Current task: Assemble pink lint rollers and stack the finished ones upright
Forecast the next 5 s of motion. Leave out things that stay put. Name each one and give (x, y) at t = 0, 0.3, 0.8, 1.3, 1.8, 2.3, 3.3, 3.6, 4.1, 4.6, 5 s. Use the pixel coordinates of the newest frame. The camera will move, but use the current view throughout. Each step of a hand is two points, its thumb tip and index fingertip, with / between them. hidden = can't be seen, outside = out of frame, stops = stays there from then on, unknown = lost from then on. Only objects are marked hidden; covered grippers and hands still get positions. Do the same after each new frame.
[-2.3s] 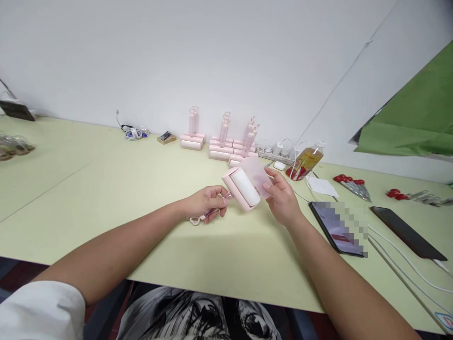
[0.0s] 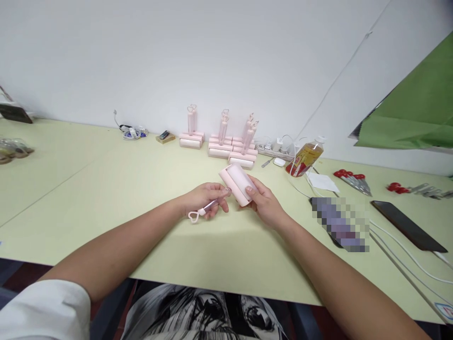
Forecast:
pink lint roller: (233, 188) (238, 184) (215, 165) (222, 155) stops
translucent roller cover: (242, 179) (245, 190) (215, 172) (222, 160) stops
pink roller frame: (191, 138) (191, 138) (191, 138) (191, 138) (193, 140) (186, 139) (220, 175) (209, 173) (234, 190) (238, 207) (232, 220)
translucent roller cover: (190, 144) (190, 144) (190, 144) (190, 144) (195, 144) (189, 144) (252, 178) (249, 181) (262, 181) stops
white adhesive roll: hidden hidden hidden hidden hidden hidden (227, 179) (218, 176) (242, 194) (247, 200) (237, 208)
clear handle with heart loop: (191, 122) (191, 122) (191, 122) (191, 122) (190, 121) (180, 120) (198, 167) (188, 165) (216, 170) (216, 224) (218, 249)
left hand: (230, 190)/(228, 196) (222, 179)/(229, 174) (211, 151)/(205, 153) (221, 141)/(218, 139) (192, 134)/(183, 129) (184, 136)/(180, 136) (214, 171)/(210, 176) (203, 164)/(202, 172) (233, 189)/(228, 187) (225, 180)/(229, 179) (227, 204)/(222, 197)
right hand: (244, 186)/(240, 176) (250, 182)/(240, 186) (242, 183)/(237, 186) (236, 189)/(231, 188) (235, 192)/(232, 189) (233, 195)/(229, 193) (237, 191)/(239, 174) (254, 189)/(253, 175) (241, 185)/(239, 177) (242, 190)/(232, 185) (232, 204)/(221, 202)

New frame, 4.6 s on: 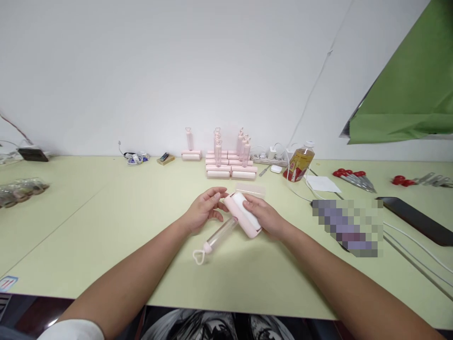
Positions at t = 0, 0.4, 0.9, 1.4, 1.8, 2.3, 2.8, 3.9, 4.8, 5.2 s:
pink roller frame: (239, 218) (235, 233) (233, 228) stops
white adhesive roll: (247, 211) (238, 220) (237, 214) (238, 209) (237, 209) (240, 195) (287, 170) (268, 185) stops
clear handle with heart loop: (217, 238) (222, 265) (220, 258) (224, 253) stops
round pink end cap: hidden hidden hidden (225, 199) (219, 199) (217, 196) hidden hidden (242, 206) (242, 206)
left hand: (223, 194)/(227, 191) (228, 217)/(222, 210) (228, 208)/(219, 205) (229, 208)/(227, 195) (228, 210)/(217, 197) (222, 199)/(215, 195) (232, 207)/(225, 206) (252, 207)/(250, 209) (237, 194)/(238, 185) (237, 191)/(237, 180)
right hand: (240, 201)/(232, 196) (231, 216)/(223, 215) (231, 204)/(227, 204) (237, 205)/(233, 201) (238, 200)/(234, 199) (239, 198)/(239, 184) (281, 173)/(300, 163) (261, 193)/(268, 174) (265, 192)/(267, 170) (263, 193)/(269, 168)

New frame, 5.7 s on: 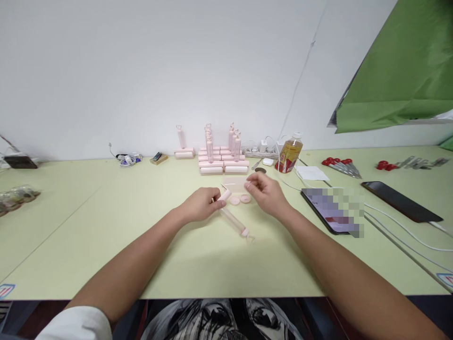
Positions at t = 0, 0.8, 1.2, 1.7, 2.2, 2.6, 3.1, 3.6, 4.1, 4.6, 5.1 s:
pink roller frame: (222, 199) (225, 212) (217, 200) (245, 187) (249, 193) (248, 196) (239, 193) stops
clear handle with heart loop: (236, 224) (239, 207) (244, 194) (232, 225) (231, 228) (229, 223) (228, 203) (227, 208) (213, 191) (220, 196) (241, 189)
left hand: (226, 202)/(217, 207) (227, 211)/(233, 203) (220, 198)/(224, 195) (237, 193)/(235, 190) (238, 201)/(240, 194) (236, 198)/(238, 196) (220, 203)/(223, 197) (230, 217)/(227, 215) (213, 196)/(216, 181) (217, 201)/(219, 190) (235, 218)/(229, 188)
right hand: (245, 186)/(247, 183) (235, 218)/(226, 211) (246, 200)/(244, 199) (240, 230)/(238, 228) (239, 235)/(236, 232) (236, 229)/(235, 226) (232, 212)/(232, 212) (225, 207)/(232, 222) (262, 189)/(277, 194) (267, 186)/(277, 191) (245, 197)/(246, 196)

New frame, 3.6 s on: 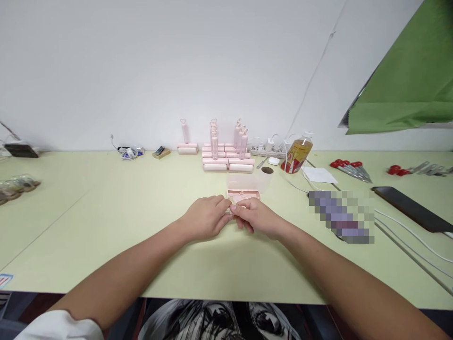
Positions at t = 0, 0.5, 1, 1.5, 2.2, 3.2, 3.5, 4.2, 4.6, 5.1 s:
clear handle with heart loop: (231, 208) (216, 189) (224, 195) (245, 188) (266, 185) stops
pink roller frame: (188, 145) (188, 145) (188, 145) (188, 145) (188, 145) (181, 153) (173, 151) (195, 260) (202, 220) (214, 209)
translucent roller cover: (188, 150) (188, 150) (188, 150) (188, 150) (188, 150) (182, 158) (157, 148) (215, 180) (213, 183) (205, 182)
white adhesive roll: hidden hidden hidden hidden hidden hidden (163, 151) (178, 266) (186, 221) (208, 197)
clear handle with heart loop: (185, 132) (185, 132) (185, 132) (185, 132) (185, 132) (184, 138) (193, 159) (222, 251) (223, 226) (241, 228)
left hand: (233, 217)/(229, 214) (215, 195)/(219, 179) (220, 200)/(222, 189) (239, 219)/(234, 187) (204, 172)/(204, 170) (177, 161)/(172, 149) (167, 138)/(159, 120) (215, 187)/(219, 172) (216, 190)/(219, 175) (218, 197)/(217, 194)
right hand: (228, 207)/(235, 222) (266, 189)/(282, 195) (271, 186)/(281, 192) (249, 197)/(251, 196) (267, 184)/(275, 189) (266, 181)/(272, 192) (238, 200)/(241, 181) (233, 262)/(224, 253) (231, 232)/(225, 228) (233, 213)/(232, 210)

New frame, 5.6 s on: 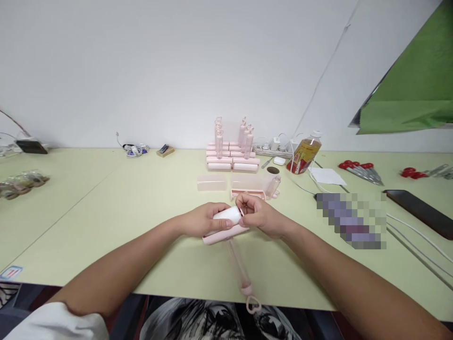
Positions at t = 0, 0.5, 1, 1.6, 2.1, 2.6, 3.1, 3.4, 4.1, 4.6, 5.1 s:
pink roller frame: (225, 234) (221, 231) (222, 231) (204, 236) (204, 236) (204, 236) (204, 236) (204, 236) (204, 236) (203, 238) (207, 233)
white adhesive roll: (226, 218) (221, 206) (212, 204) (216, 206) (215, 208) (210, 199) (216, 200) (232, 191) (222, 190) (181, 177) (187, 176)
clear handle with heart loop: (242, 272) (229, 270) (227, 270) (221, 270) (221, 270) (221, 270) (221, 270) (221, 270) (221, 270) (222, 271) (226, 272)
round pink end cap: hidden hidden hidden (235, 206) (235, 208) (233, 203) (224, 201) (218, 199) stops
round pink end cap: hidden hidden hidden hidden hidden hidden hidden (202, 187) (205, 201) stops
left hand: (235, 225)/(236, 221) (226, 211)/(232, 204) (211, 214)/(215, 199) (215, 210)/(212, 197) (215, 211)/(214, 201) (210, 197)/(208, 191) (217, 199)/(215, 191) (205, 181)/(204, 195) (211, 191)/(211, 189) (182, 171)/(178, 167) (190, 172)/(181, 160)
right hand: (242, 224)/(242, 211) (235, 224)/(240, 210) (230, 217)/(230, 196) (235, 214)/(231, 201) (237, 217)/(231, 206) (234, 214)/(227, 201) (228, 205)/(229, 192) (246, 192)/(250, 185) (237, 204)/(240, 191) (223, 252)/(213, 235) (218, 266)/(209, 252)

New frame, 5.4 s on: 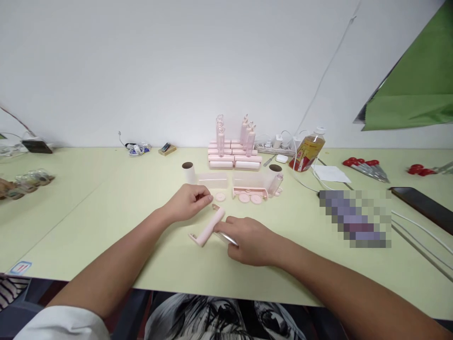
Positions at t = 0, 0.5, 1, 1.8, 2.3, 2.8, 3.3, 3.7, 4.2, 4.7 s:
pink roller frame: (210, 228) (213, 212) (219, 219) (217, 222) (218, 225) (218, 227) (220, 231) (221, 233) (200, 204) (219, 188)
clear handle with heart loop: (229, 239) (234, 219) (236, 219) (235, 222) (236, 223) (237, 224) (237, 226) (240, 225) (246, 209) (245, 210)
left hand: (212, 199)/(206, 207) (214, 211)/(217, 214) (222, 217)/(224, 215) (221, 220)/(221, 217) (221, 225)/(221, 219) (222, 225)/(221, 219) (224, 227)/(229, 224) (227, 228)/(226, 225) (207, 201)/(208, 204) (206, 193)/(208, 191)
right hand: (232, 247)/(215, 236) (235, 224)/(238, 222) (233, 226)/(224, 219) (232, 228)/(221, 221) (232, 230)/(224, 226) (234, 229)/(226, 226) (232, 233)/(226, 231) (231, 230)/(224, 229) (244, 216)/(246, 216) (245, 217)/(246, 216)

